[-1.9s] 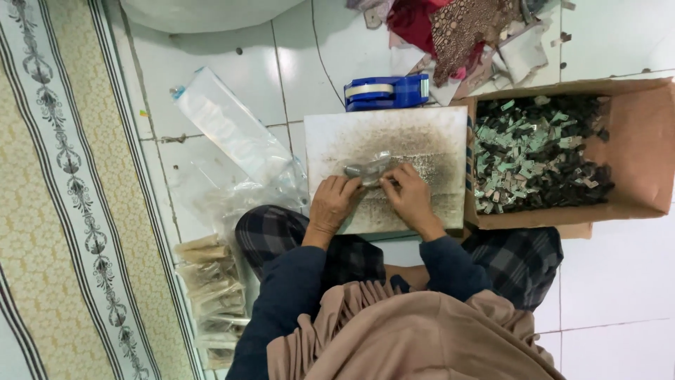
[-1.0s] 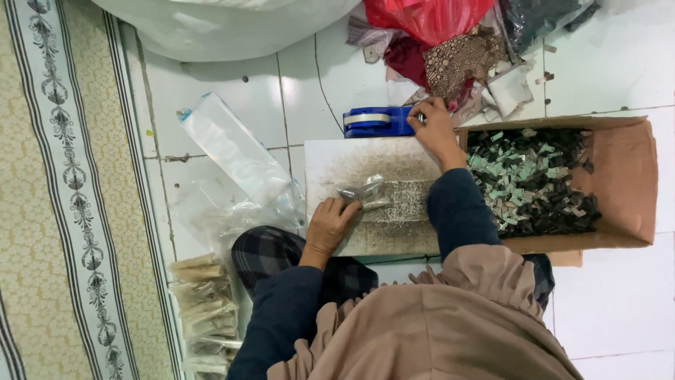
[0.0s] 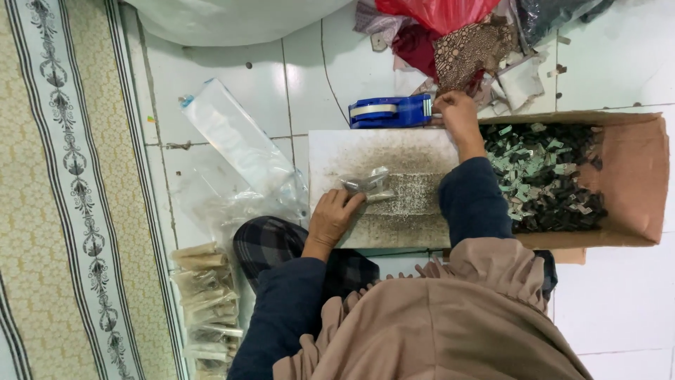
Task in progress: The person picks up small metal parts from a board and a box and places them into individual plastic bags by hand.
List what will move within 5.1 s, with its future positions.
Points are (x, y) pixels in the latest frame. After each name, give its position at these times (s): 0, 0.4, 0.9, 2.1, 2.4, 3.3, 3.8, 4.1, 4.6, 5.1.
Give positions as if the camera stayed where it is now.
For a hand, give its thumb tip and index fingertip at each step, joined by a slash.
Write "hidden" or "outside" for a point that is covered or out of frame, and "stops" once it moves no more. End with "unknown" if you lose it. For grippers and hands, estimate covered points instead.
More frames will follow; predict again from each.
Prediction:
small clear plastic bag of metal parts: (370, 188) (369, 189) (364, 191) (289, 282) (238, 328) (199, 345) (205, 336) stops
left hand: (360, 199)/(362, 197) (360, 198)/(362, 196) (357, 199)/(363, 196) (288, 270)/(295, 260) (234, 323)/(240, 309) (235, 361)/(224, 357) (221, 358)/(226, 354) (281, 280)/(291, 278) (395, 213)/(404, 200) (394, 215)/(399, 204)
right hand: (430, 103)/(429, 104) (441, 104)/(438, 108) (379, 197)/(373, 192) (288, 283)/(284, 280) (243, 326)/(236, 324) (218, 331)/(213, 317) (236, 319)/(228, 311) (282, 249)/(279, 238) (425, 198)/(423, 189) (463, 75)/(469, 61)

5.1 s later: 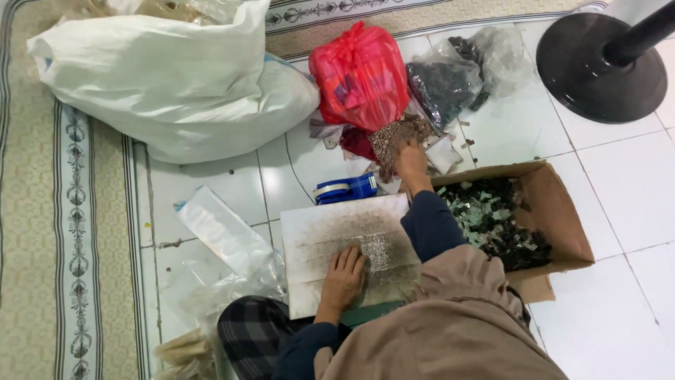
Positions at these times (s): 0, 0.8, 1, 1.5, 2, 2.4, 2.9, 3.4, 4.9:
brown patterned cloth: (399, 139) (415, 141) (441, 175) (380, 276) (389, 295) (421, 326) (465, 350) (396, 288) (397, 145)
left hand: (365, 269)/(367, 257) (364, 267)/(367, 258) (365, 266)/(366, 256) (384, 304)/(382, 275) (391, 333)/(377, 280) (405, 358)/(401, 320) (450, 373)/(434, 339) (375, 293)/(372, 284) (370, 293)/(372, 279)
right hand: (396, 153)/(398, 143) (446, 151)/(442, 147) (480, 181)/(477, 179) (386, 331)/(392, 314) (392, 355)/(388, 319) (435, 338)/(405, 294) (466, 300)/(417, 264) (426, 309)/(380, 297) (444, 154)/(446, 140)

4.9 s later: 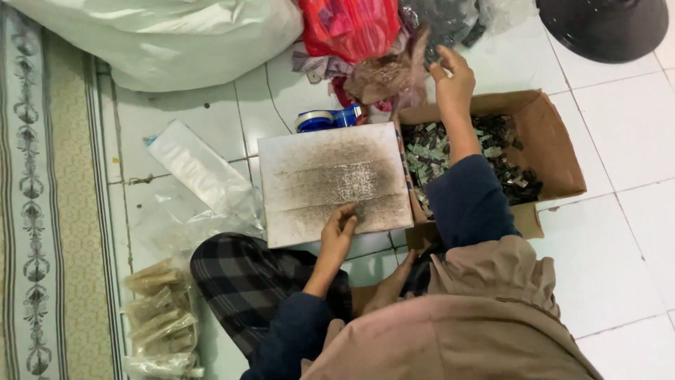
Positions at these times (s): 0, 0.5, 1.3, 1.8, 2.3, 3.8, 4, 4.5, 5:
handful of small metal parts: hidden hidden hidden (440, 168) (444, 167) (376, 181) (351, 183) (339, 194) (339, 194)
left hand: (353, 218)/(356, 205) (429, 165)/(436, 156) (438, 168)/(434, 149) (441, 169)/(443, 161) (450, 164)/(448, 158) (365, 164)/(377, 165) (347, 169)/(340, 170) (459, 164)/(455, 158) (429, 201)/(430, 181)
right hand: (434, 63)/(438, 47) (472, 157)/(471, 151) (464, 167)/(466, 152) (461, 168)/(455, 159) (461, 167)/(461, 155) (393, 174)/(386, 163) (366, 179)/(357, 168) (468, 163)/(460, 157) (444, 197)/(444, 173)

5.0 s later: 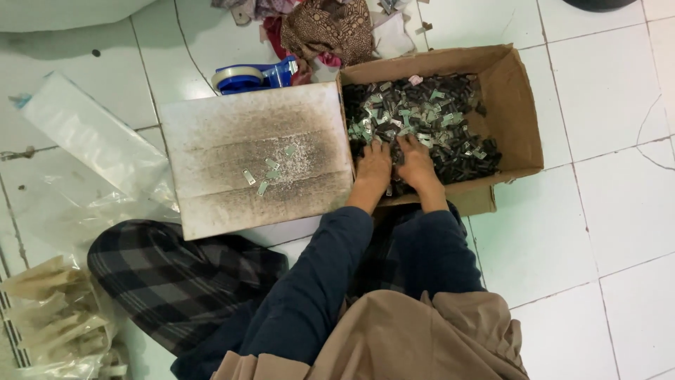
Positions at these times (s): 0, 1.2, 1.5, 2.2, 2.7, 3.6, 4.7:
handful of small metal parts: (394, 150) (405, 141) (405, 141) (396, 141) (402, 140) (405, 135) (299, 150)
left hand: (382, 170)/(384, 147) (400, 141)/(405, 133) (399, 140)/(406, 131) (392, 138)/(403, 128) (392, 140)/(402, 130) (394, 138)/(402, 122) (287, 160)/(296, 138)
right hand: (398, 166)/(399, 139) (418, 141)/(425, 122) (422, 140)/(428, 122) (406, 159)/(396, 154) (401, 142)/(403, 139) (425, 126)/(412, 130) (331, 141)/(323, 134)

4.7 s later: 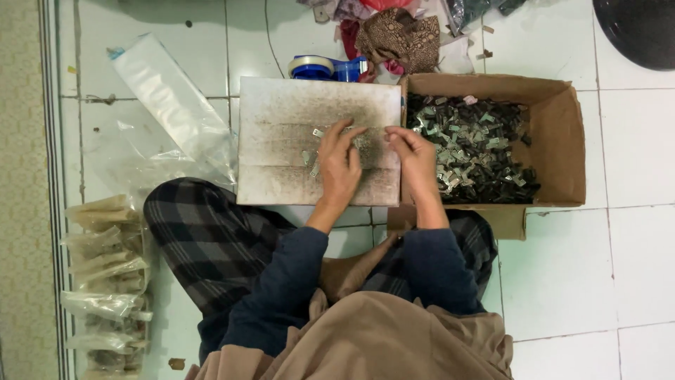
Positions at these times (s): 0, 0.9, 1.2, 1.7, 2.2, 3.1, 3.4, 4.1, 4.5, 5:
handful of small metal parts: hidden (432, 177) (434, 167) (443, 151) (442, 153) (439, 151) (440, 151) (348, 152) (319, 152) (319, 152)
left hand: (349, 147)/(365, 127) (423, 184)/(427, 173) (434, 164)/(442, 155) (448, 153)/(453, 138) (440, 151)/(456, 135) (440, 153)/(455, 133) (445, 151)/(455, 133) (345, 154)/(357, 147) (362, 150)/(377, 137) (422, 178)/(422, 166)
right hand: (393, 138)/(387, 129) (444, 179)/(439, 171) (445, 169)/(444, 159) (458, 153)/(463, 142) (472, 152)/(473, 145) (473, 152)/(473, 146) (474, 152)/(475, 145) (387, 147)/(385, 140) (409, 140)/(407, 133) (438, 173)/(439, 161)

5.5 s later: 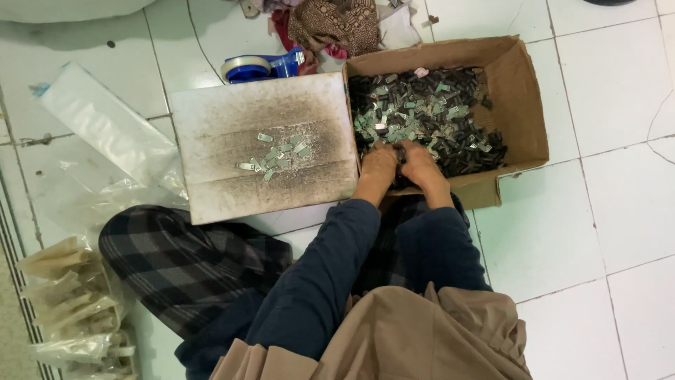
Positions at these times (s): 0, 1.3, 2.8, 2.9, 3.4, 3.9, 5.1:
handful of small metal parts: (400, 154) (406, 139) (412, 142) (410, 141) (402, 143) (401, 137) (276, 159)
left hand: (385, 162)/(385, 154) (406, 141)/(408, 134) (405, 148)/(414, 139) (399, 146)/(410, 136) (395, 137)/(407, 126) (393, 136)/(405, 123) (255, 181)/(246, 161)
right hand: (404, 164)/(398, 146) (411, 134)/(415, 120) (427, 131)/(425, 125) (427, 132)/(424, 126) (401, 160)/(395, 151) (405, 141)/(403, 135) (302, 157)/(289, 136)

